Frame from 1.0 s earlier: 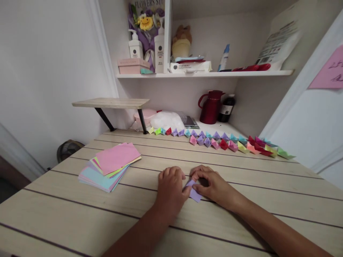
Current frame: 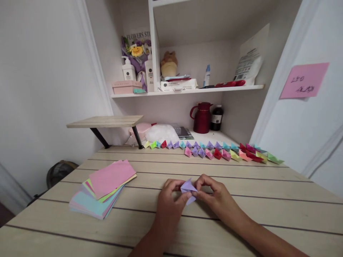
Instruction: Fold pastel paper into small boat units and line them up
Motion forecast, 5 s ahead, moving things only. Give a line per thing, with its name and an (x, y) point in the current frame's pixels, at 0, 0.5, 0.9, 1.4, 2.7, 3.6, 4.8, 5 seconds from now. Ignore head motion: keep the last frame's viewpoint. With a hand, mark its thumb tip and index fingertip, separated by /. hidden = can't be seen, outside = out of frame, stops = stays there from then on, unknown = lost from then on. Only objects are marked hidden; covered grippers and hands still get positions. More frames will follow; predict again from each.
purple folded paper boat: (189, 190) (187, 193) (189, 193) (191, 196) (190, 189) (192, 201) (192, 203) (194, 206)
left hand: (187, 195)/(186, 186) (191, 198)/(182, 179) (191, 195)/(191, 194) (185, 196)/(191, 195) (184, 192)/(185, 198) (190, 212)/(193, 212) (186, 204)/(184, 198) (187, 207)/(186, 199)
right hand: (194, 190)/(200, 193) (192, 195)/(190, 197) (192, 191)/(192, 195) (192, 192)/(193, 192) (193, 192)/(193, 188) (198, 208)/(197, 208) (195, 201)/(188, 197) (194, 202)/(192, 202)

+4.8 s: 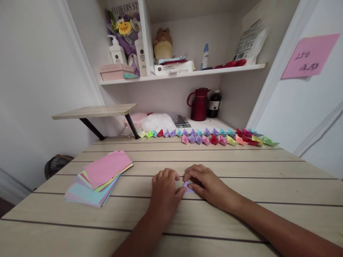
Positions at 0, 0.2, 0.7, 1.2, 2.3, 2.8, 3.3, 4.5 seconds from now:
purple folded paper boat: (188, 187) (190, 190) (188, 185) (189, 179) (187, 184) (197, 169) (194, 170) (196, 162)
left hand: (182, 189)/(180, 183) (183, 191)/(182, 184) (183, 187)/(185, 190) (183, 182)/(184, 182) (189, 178)/(181, 183) (199, 163)/(200, 167) (190, 162)/(190, 165) (192, 165)/(192, 167)
right hand: (190, 185)/(184, 182) (190, 186)/(188, 186) (189, 185)/(185, 176) (188, 181)/(190, 183) (186, 184)/(187, 182) (197, 166)/(198, 169) (199, 160)/(203, 172) (194, 168)/(195, 166)

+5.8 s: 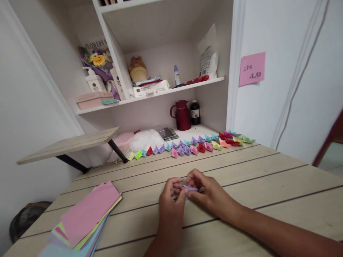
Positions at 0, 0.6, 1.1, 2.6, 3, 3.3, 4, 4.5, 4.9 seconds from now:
purple folded paper boat: (189, 188) (183, 184) (189, 194) (191, 190) (189, 190) (189, 190) (190, 192) (192, 193) (190, 200)
left hand: (187, 189)/(182, 182) (184, 186)/(186, 183) (190, 190)/(189, 193) (186, 185)/(192, 194) (185, 185)/(192, 185) (184, 185)/(191, 186) (185, 185)/(192, 184) (185, 189)/(191, 188) (186, 189)/(189, 189)
right hand: (188, 193)/(189, 187) (189, 186)/(190, 191) (188, 185)/(193, 195) (194, 177)/(182, 175) (193, 194)/(180, 183) (192, 193)/(180, 183) (193, 190)/(186, 187) (196, 188)/(186, 184) (192, 192)/(186, 198)

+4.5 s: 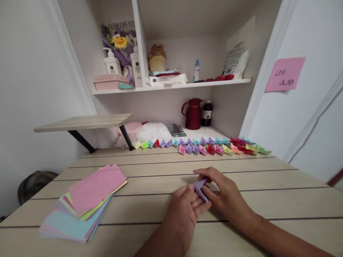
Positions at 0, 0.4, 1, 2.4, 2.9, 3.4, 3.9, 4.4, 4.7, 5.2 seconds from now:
purple folded paper boat: (200, 189) (199, 196) (190, 187) (194, 189) (193, 180) (194, 179) (194, 185) (194, 186) (194, 187) (196, 190)
left hand: (193, 184)/(199, 184) (196, 185)/(198, 185) (185, 175)/(193, 178) (192, 179)/(195, 177) (194, 182)/(194, 186) (189, 181)/(193, 188) (190, 186)/(193, 190) (191, 186)/(194, 185) (190, 186)/(195, 187) (191, 187)/(196, 189)
right hand: (206, 185)/(196, 180) (201, 188)/(194, 193) (193, 205)/(182, 190) (196, 191)/(200, 207) (195, 183)/(195, 195) (194, 183)/(195, 190) (197, 185)/(195, 183) (197, 186)/(198, 189) stops

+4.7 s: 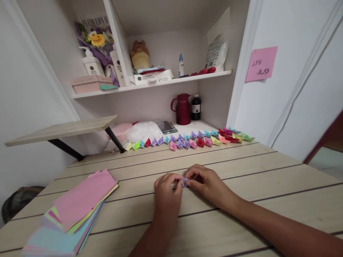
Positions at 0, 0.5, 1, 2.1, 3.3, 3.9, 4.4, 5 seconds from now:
purple folded paper boat: (184, 182) (186, 185) (187, 188) (186, 189) (184, 191) stops
left hand: (180, 182)/(185, 182) (181, 183)/(186, 184) (182, 186)/(184, 188) (181, 184)/(184, 186) (181, 195)/(181, 188) (181, 197)/(179, 190) stops
right hand: (186, 182)/(186, 182) (187, 180)/(188, 184) (187, 181)/(188, 186) (188, 180)/(189, 185) (192, 192)/(184, 189) (191, 191)/(185, 191) (192, 191)/(185, 190) (190, 191)/(180, 188)

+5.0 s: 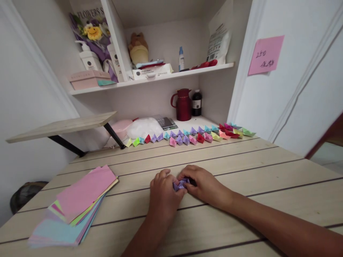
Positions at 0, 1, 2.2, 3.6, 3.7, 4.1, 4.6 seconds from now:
purple folded paper boat: (182, 184) (182, 186) (182, 180) (187, 176) (185, 177) (187, 186) (174, 171)
left hand: (181, 190)/(178, 187) (179, 191)/(181, 188) (182, 185)/(178, 189) (181, 176)/(170, 162) (187, 182)/(180, 169) (189, 184)/(187, 188) (175, 168)/(179, 175)
right hand: (188, 185)/(179, 183) (186, 185)/(184, 186) (188, 181)/(195, 176) (191, 170)/(194, 168) (192, 171)/(195, 172) (190, 177)/(193, 182) (188, 163)/(184, 181)

